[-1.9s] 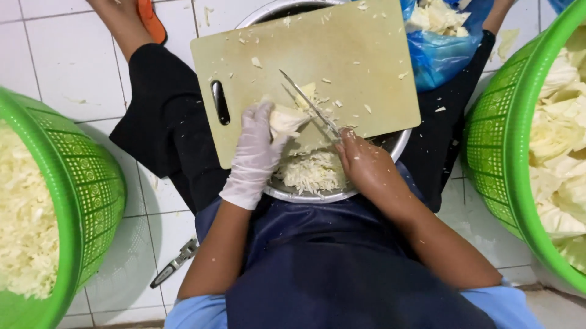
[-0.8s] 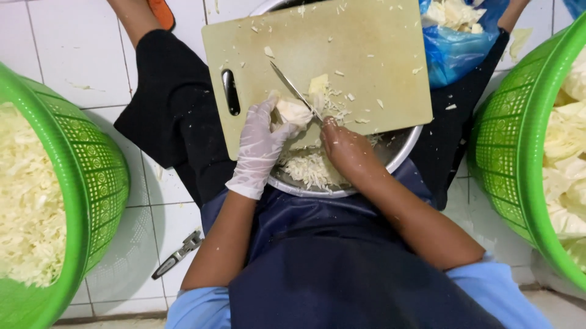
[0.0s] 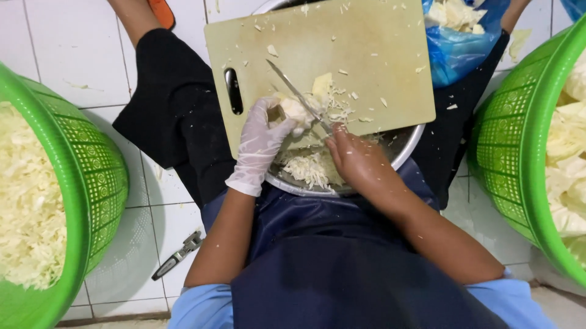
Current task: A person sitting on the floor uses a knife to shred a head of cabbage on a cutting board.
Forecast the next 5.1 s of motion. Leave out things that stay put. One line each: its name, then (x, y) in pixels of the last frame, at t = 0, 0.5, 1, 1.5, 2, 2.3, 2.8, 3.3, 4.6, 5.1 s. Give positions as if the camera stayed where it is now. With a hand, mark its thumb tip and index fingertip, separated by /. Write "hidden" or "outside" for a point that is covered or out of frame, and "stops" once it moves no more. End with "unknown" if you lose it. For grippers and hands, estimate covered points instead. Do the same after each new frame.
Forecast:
left hand: (296, 120)/(279, 100) (298, 119)/(283, 103) (301, 120)/(283, 103) (294, 117)/(276, 101) (288, 117)/(275, 101) (300, 142)/(285, 108) (302, 140)/(284, 100) (306, 140)/(282, 102) (300, 139)/(279, 103) (300, 135)/(280, 100)
right hand: (329, 146)/(337, 130) (329, 147)/(336, 131) (332, 144)/(340, 129) (325, 144)/(326, 127) (340, 138)/(344, 122) (340, 142)/(344, 126) (336, 144)/(336, 137) (337, 144)/(346, 144) (334, 136)/(341, 127) (334, 138)/(339, 129)

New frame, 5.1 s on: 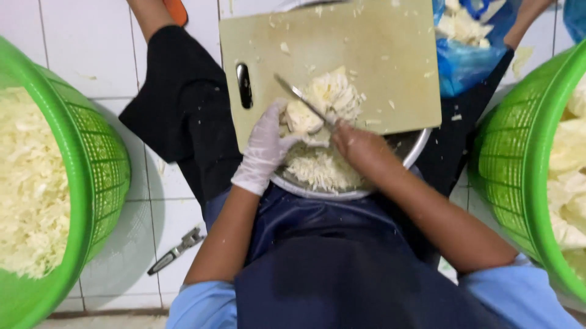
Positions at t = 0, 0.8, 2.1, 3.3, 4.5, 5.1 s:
kitchen knife: (313, 108) (312, 103) (303, 105) (299, 110) (369, 51) (373, 133)
small cabbage chunk: (302, 117) (300, 116) (297, 116) (294, 118) (306, 88) (286, 126)
pile of shredded cabbage: (335, 94) (335, 94) (335, 94) (335, 94) (332, 106) (329, 164)
left hand: (306, 135)/(287, 99) (310, 133)/(287, 101) (307, 131)/(285, 102) (304, 132)/(282, 105) (321, 97)/(295, 61) (293, 132)/(278, 107)
right hand: (338, 140)/(343, 132) (338, 140)/(345, 129) (327, 143)/(334, 136) (320, 147)/(328, 139) (391, 88)/(392, 71) (402, 140)/(404, 138)

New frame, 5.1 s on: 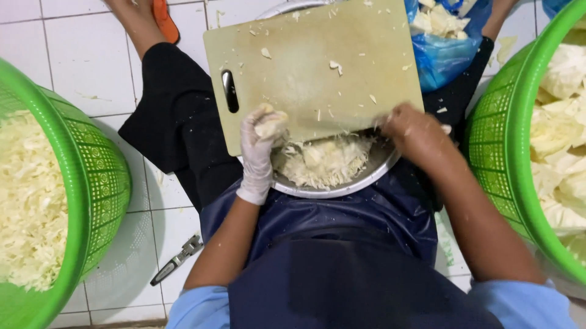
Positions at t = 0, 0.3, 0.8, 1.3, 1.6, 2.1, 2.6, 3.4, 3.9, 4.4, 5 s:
kitchen knife: (359, 126) (352, 65) (391, 137) (420, 139) (474, 160) (384, 68) (354, 137) (387, 146) (343, 108) (335, 106) (345, 97)
small cabbage chunk: (271, 124) (294, 122) outside hidden hidden hidden hidden hidden hidden hidden hidden
large cabbage wedge: (563, 71) (563, 71) (563, 71) (579, 77) (578, 76) (440, 75) (267, 73) (308, 103) (305, 101) (304, 99) (298, 92)
left hand: (278, 129)/(263, 107) (301, 134)/(287, 104) (448, 9)/outside (577, 53)/outside (570, 71)/outside unknown
right hand: (388, 130)/(390, 128) (380, 92)/(383, 87) (408, 155)/(404, 145) (424, 152)/(419, 149) (429, 152)/(424, 145) (409, 97)/(410, 89) (387, 154)/(375, 142) (421, 173)/(419, 159) (362, 149)/(366, 128) (353, 148)/(357, 129) (362, 141)/(364, 124)

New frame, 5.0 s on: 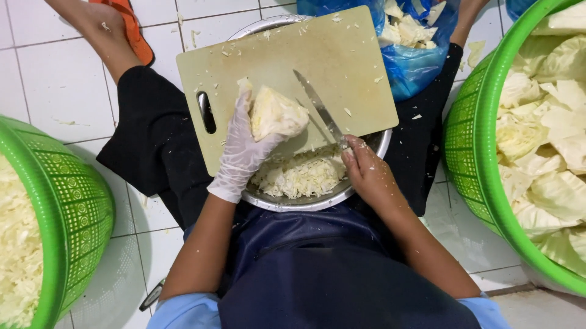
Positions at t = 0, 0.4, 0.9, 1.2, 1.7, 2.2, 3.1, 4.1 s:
kitchen knife: (325, 115) (316, 125) (316, 121) (314, 129) (312, 118) (310, 105) (298, 117) (290, 105)
large cabbage wedge: (277, 114) (284, 120) (281, 125) (285, 118) (299, 124) (263, 107) (273, 112) (275, 111)
left hand: (286, 133)/(250, 89) (299, 141)/(265, 92) (289, 138)/(258, 100) (285, 128)/(265, 89) (300, 138)/(297, 85) (269, 96)/(253, 85) (287, 127)/(253, 86) (285, 130)/(263, 93)
right hand: (345, 156)/(346, 139) (338, 165)/(339, 139) (341, 163)/(343, 145) (335, 158)/(333, 141) (334, 151)/(332, 133) (333, 145)/(331, 126) (323, 152)/(323, 140) (314, 138)/(314, 128)

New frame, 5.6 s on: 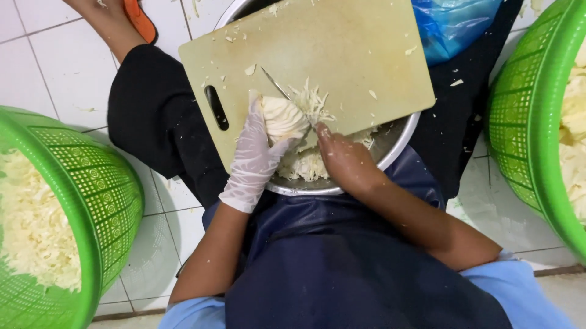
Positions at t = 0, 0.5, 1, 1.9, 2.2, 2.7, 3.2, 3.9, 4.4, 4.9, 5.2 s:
kitchen knife: (295, 104) (299, 110) (297, 104) (298, 119) (319, 104) (306, 109) (309, 122) (293, 108) (300, 110) (305, 115) (298, 111)
large cabbage wedge: (283, 119) (284, 119) (285, 116) (281, 119) (269, 106) (298, 125) (287, 125) (285, 129) stops
left hand: (297, 141)/(260, 92) (297, 138)/(262, 93) (302, 136)/(265, 95) (304, 135)/(262, 91) (295, 128)/(256, 92) (303, 150)/(280, 98) (300, 149)/(275, 107) (298, 156)/(284, 125) stops
right hand: (320, 146)/(322, 131) (322, 146)/(326, 130) (323, 144)/(323, 125) (325, 155)/(323, 140) (341, 147)/(345, 129) (331, 150)/(333, 132) (341, 158)/(343, 142) (320, 140)/(327, 139) (324, 146)/(333, 140) (334, 150)/(336, 138) (325, 145)/(328, 134)

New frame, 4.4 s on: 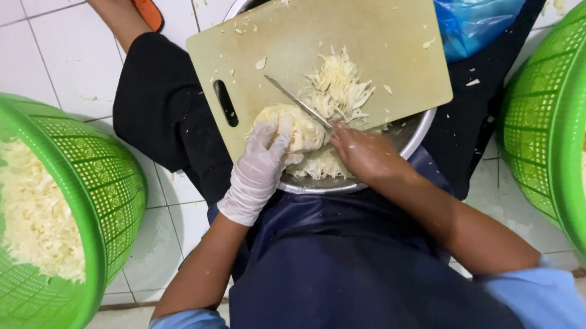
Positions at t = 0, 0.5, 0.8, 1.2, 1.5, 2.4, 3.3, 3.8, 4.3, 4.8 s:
kitchen knife: (307, 109) (312, 114) (305, 110) (303, 112) (295, 112) (303, 108) (294, 111) (304, 118) (306, 117) (302, 113)
left hand: (305, 158)/(291, 126) (305, 160)/(291, 124) (303, 160)/(290, 125) (304, 159)/(290, 129) (302, 160)/(290, 106) (298, 153)/(276, 113) (295, 161)/(275, 128) (305, 156)/(290, 114) (304, 152)/(291, 118) (303, 153)/(288, 119)
right hand: (331, 147)/(340, 141) (342, 152)/(343, 139) (332, 146)/(335, 134) (330, 151)/(331, 142) (331, 152)/(331, 140) (330, 145)/(334, 133) (325, 145)/(325, 132) (336, 156)/(341, 147) (335, 155)/(337, 145) (328, 151)/(333, 143)

